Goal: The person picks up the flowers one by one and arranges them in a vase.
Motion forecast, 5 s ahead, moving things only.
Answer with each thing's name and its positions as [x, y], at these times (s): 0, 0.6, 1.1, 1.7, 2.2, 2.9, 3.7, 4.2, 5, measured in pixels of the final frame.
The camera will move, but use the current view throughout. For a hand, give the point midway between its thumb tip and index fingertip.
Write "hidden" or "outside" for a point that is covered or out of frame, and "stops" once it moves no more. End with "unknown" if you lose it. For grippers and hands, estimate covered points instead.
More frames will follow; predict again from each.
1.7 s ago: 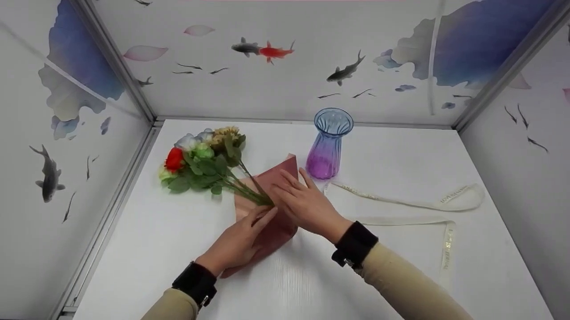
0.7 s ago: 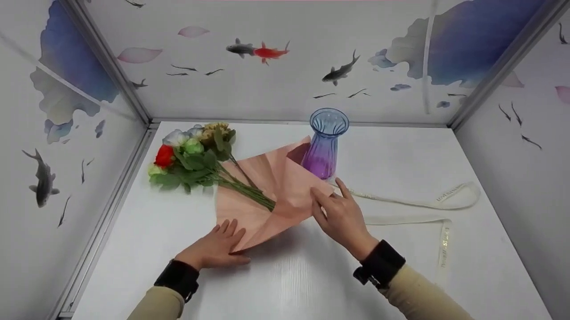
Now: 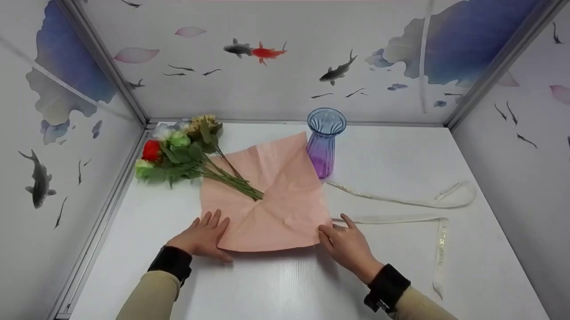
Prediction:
pink wrapping paper: [265, 197] [260, 203] [260, 203] [260, 203] [261, 204] [261, 205] [261, 206] stops
blue and purple glass vase: [323, 144] [323, 144] [323, 144] [323, 144] [323, 143] [328, 149] [346, 165] stops
left hand: [235, 239] [232, 227] [227, 226] [267, 227] [268, 229] [267, 229] [259, 201] [254, 185] [254, 195]
right hand: [325, 233] [324, 254] [324, 255] [344, 154] [333, 139] [335, 141] [350, 161] [351, 165] unknown

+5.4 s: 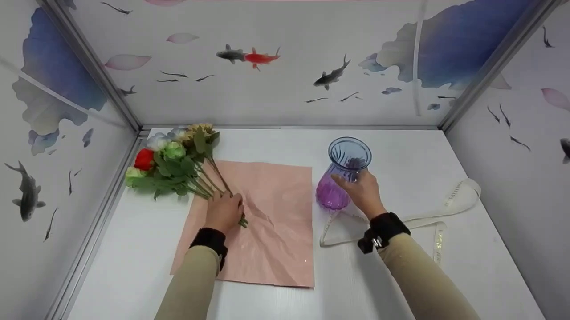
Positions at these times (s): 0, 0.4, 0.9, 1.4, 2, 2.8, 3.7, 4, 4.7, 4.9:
yellow sunflower: hidden hidden [199, 154] [198, 151] [206, 143] [224, 101] [255, 78] [262, 73] [298, 75] [305, 79]
left hand: [247, 206] [244, 208] [238, 204] [227, 183] [237, 174] [268, 161] [314, 135] [324, 129] [335, 137] [336, 141]

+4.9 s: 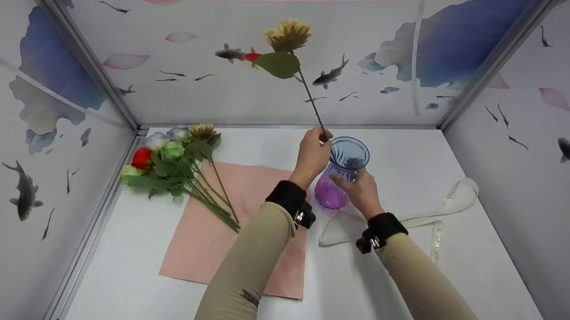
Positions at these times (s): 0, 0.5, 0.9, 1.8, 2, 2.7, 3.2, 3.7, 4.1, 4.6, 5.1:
yellow sunflower: [303, 78] [315, 87] [319, 96] [348, 126] stops
left hand: [334, 140] [336, 147] [337, 144] [345, 142] [337, 144] [280, 157] [253, 164] [238, 176] [240, 189] [240, 177] [241, 166]

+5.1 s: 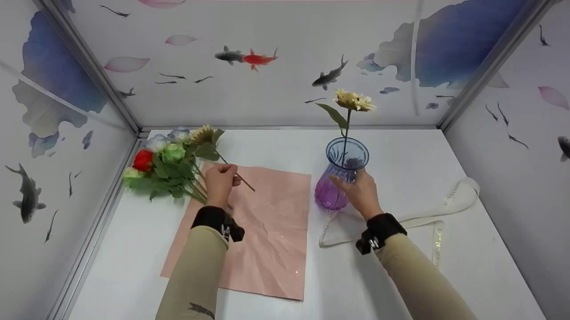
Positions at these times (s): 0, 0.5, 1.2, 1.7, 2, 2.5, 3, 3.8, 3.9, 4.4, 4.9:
yellow sunflower: [218, 154] [223, 155] [225, 155] [222, 140] [226, 128] [239, 114] [245, 107] [252, 91] [253, 91] [276, 91] [285, 94]
left hand: [241, 167] [234, 165] [241, 162] [245, 153] [249, 146] [264, 135] [275, 131] [293, 116] [295, 115] [311, 121] [319, 127]

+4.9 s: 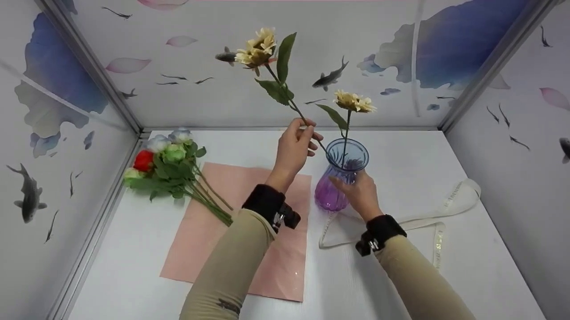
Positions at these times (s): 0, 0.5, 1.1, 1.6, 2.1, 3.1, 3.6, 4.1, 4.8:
yellow sunflower: [285, 94] [298, 96] [301, 107] [308, 109] [314, 109] [329, 125] stops
left hand: [318, 128] [325, 137] [328, 142] [330, 143] [328, 132] [330, 141] [304, 152] [284, 159] [265, 164]

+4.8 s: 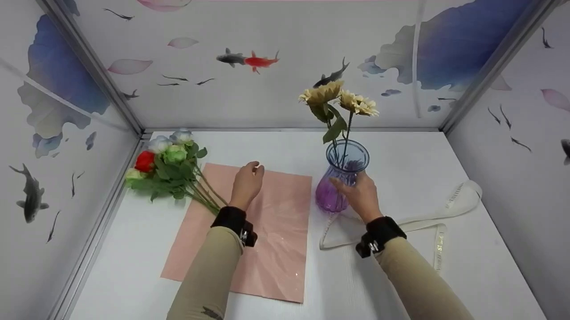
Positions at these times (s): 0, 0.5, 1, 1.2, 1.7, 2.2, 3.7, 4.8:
pale blue rose: [197, 166] [197, 166] [197, 166] [197, 166] [197, 166] [197, 166] [198, 166] [236, 159]
left hand: [266, 165] [250, 169] [237, 177] [234, 182] [234, 188] [228, 194] [229, 190] [239, 201]

